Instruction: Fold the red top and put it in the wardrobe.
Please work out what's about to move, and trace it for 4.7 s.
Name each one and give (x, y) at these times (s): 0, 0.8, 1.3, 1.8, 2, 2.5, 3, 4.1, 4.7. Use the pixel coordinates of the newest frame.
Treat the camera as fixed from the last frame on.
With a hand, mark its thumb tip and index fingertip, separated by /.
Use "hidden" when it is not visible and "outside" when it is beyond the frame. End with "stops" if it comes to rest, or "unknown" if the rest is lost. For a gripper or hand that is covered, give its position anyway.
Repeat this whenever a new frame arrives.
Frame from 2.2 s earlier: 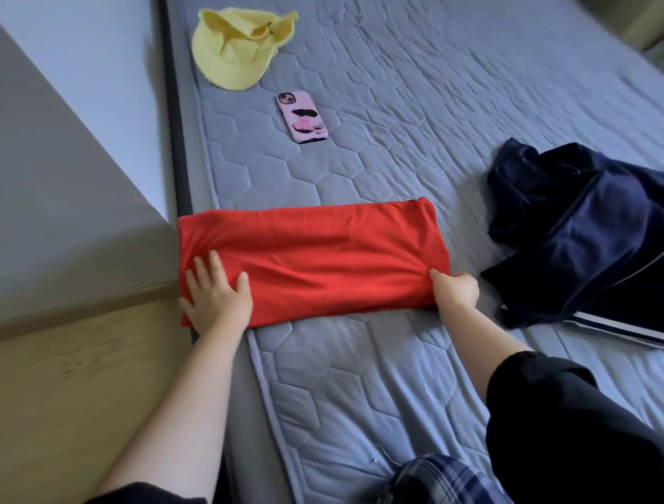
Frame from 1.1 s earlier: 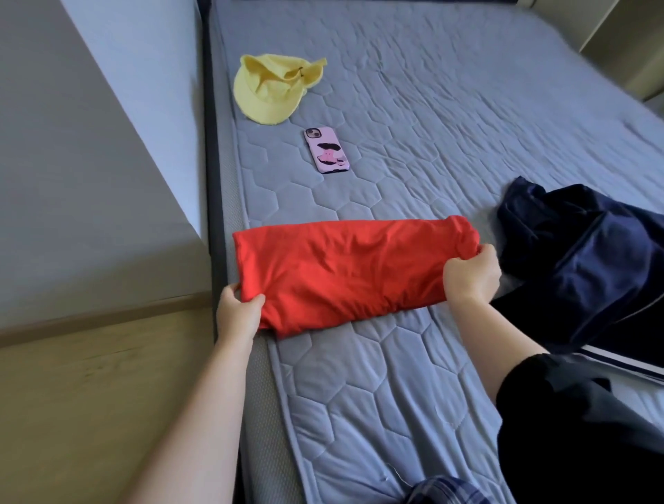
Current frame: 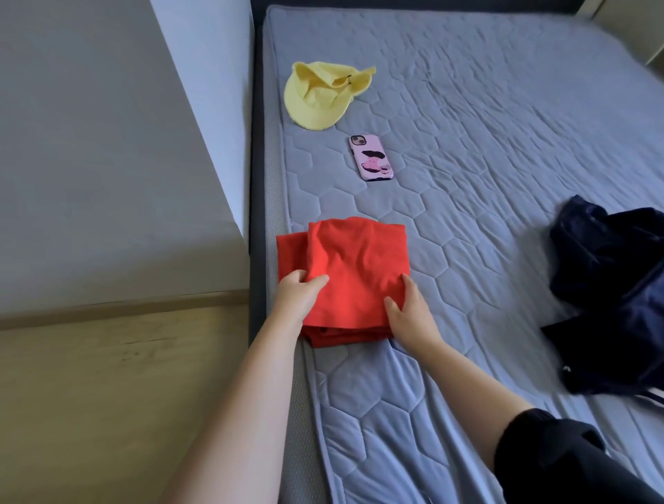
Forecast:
red top: (350, 279) (342, 280) (354, 283) (349, 286) (346, 287) (301, 261) outside hidden hidden
left hand: (327, 275)/(324, 280) (299, 254)/(292, 257) (314, 239)/(309, 214) (328, 273)/(314, 243) (329, 275)/(314, 244) (262, 253)/(245, 230) outside unknown
right hand: (387, 296)/(403, 273) (377, 249)/(393, 238) (394, 233)/(404, 219) (376, 249)/(381, 259) (352, 280)/(355, 271) (309, 248)/(300, 229) outside unknown

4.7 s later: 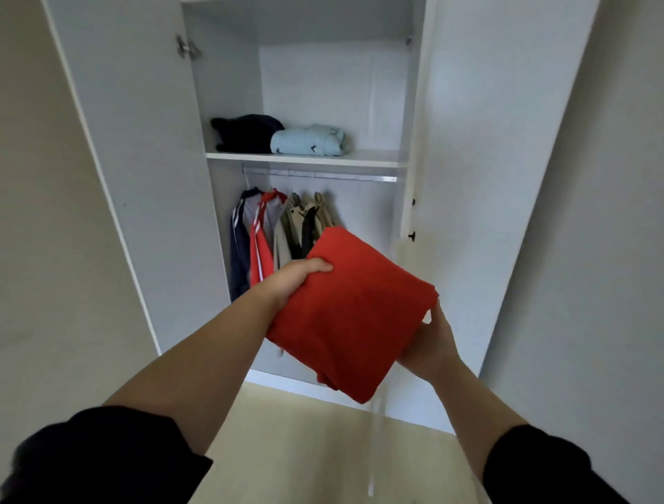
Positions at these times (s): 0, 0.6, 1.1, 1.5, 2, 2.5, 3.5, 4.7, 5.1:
red top: (351, 312) (241, 236) (262, 170) (278, 127) (293, 87) (283, 90) (287, 124) hidden hidden
left hand: (331, 268)/(335, 276) (222, 204)/(222, 211) (242, 149)/(248, 163) (257, 124)/(261, 124) (272, 86)/(270, 82) (266, 86)/(268, 85) (278, 120)/(278, 114) (378, 148)/(392, 108) (402, 311)/(465, 230)
right hand: (431, 292)/(386, 300) (275, 208)/(262, 230) (281, 166)/(281, 167) (297, 122)/(295, 120) (309, 76)/(310, 79) (298, 85)/(296, 85) (290, 116)/(296, 115) (394, 144)/(416, 111) (396, 393)/(505, 352)

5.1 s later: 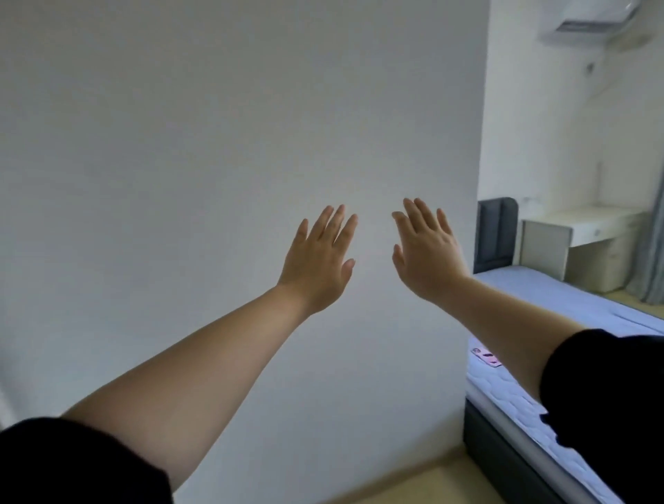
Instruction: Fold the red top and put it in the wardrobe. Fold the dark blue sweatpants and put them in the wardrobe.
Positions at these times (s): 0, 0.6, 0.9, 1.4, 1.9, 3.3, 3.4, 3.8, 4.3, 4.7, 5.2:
dark blue sweatpants with white stripes: hidden (643, 378) (643, 378) (643, 378) (643, 378) outside outside (651, 391) (661, 398) (614, 412) (606, 422)
left hand: (353, 255)/(351, 212) (528, 251)/(527, 226) (563, 279)/(556, 260) (543, 330)/(535, 315) (546, 366)/(540, 352) (593, 435)/(576, 422) (582, 422)/(571, 420) (541, 403)/(549, 405) (568, 415)/(562, 412) (563, 411)/(552, 400) (578, 415)/(565, 410)
right hand: (395, 242)/(398, 208) (567, 247)/(574, 229) (598, 273)/(602, 260) (578, 331)/(580, 323) (571, 370)/(575, 361) (634, 417)/(633, 417) (609, 408)/(605, 409) (564, 398)/(554, 395) (625, 420)/(621, 420) (552, 394)/(555, 397) (603, 426)/(602, 424)

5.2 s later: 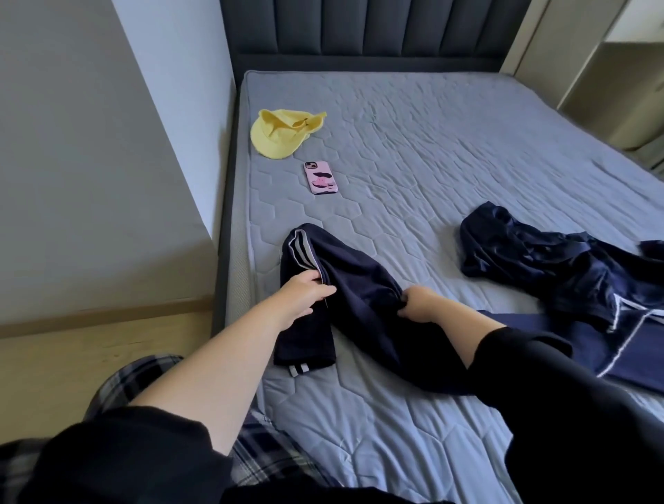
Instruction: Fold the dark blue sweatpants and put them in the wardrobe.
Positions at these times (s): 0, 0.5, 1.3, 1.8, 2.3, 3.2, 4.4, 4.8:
dark blue sweatpants with white stripes: (373, 312) (297, 276) (296, 277) (290, 234) (14, 28) hidden hidden hidden
left hand: (335, 287)/(330, 274) (259, 248)/(255, 239) (300, 273)/(295, 256) (273, 105)/(283, 98) outside unknown
right hand: (398, 312)/(404, 308) (317, 201)/(318, 189) (316, 250)/(314, 257) (298, 134)/(283, 130) outside unknown

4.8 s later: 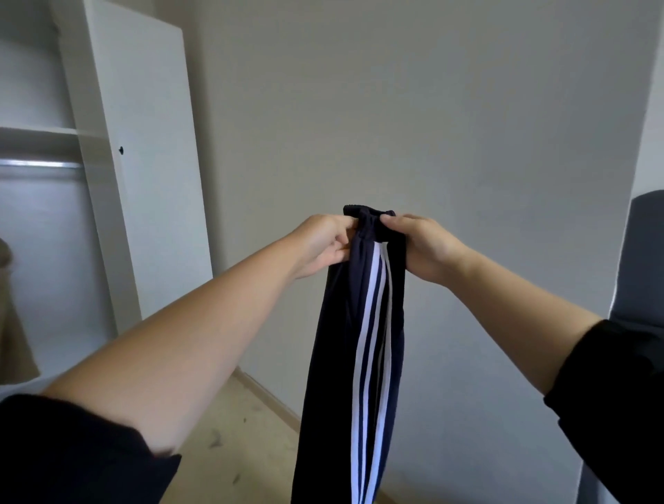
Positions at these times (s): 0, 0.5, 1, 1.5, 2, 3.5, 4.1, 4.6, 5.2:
dark blue sweatpants with white stripes: (348, 358) (376, 363) (395, 365) (575, 308) hidden outside outside outside outside
left hand: (340, 247)/(372, 229) (365, 243)/(360, 213) (388, 239)/(383, 244) (578, 104)/(552, 133) unknown
right hand: (378, 226)/(366, 230) (406, 250)/(395, 236) (422, 235)/(414, 246) outside unknown

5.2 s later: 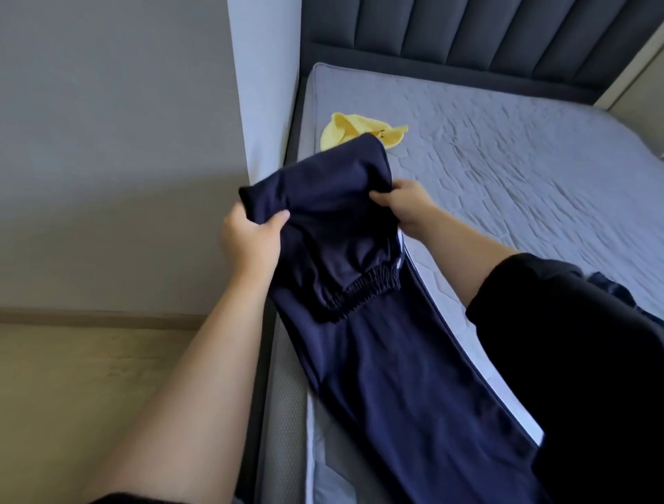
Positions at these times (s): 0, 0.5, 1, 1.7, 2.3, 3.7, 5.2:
dark blue sweatpants with white stripes: (373, 322) (450, 413) (444, 427) (389, 336) (408, 382) outside hidden
left hand: (284, 209)/(263, 209) (384, 376)/(376, 353) (339, 345)/(308, 317) (303, 241)/(295, 235) (327, 372)/(346, 378) outside unknown
right hand: (369, 200)/(365, 195) (451, 286)/(435, 281) (431, 318)/(432, 327) (398, 249)/(398, 237) (477, 334)/(454, 322) outside unknown

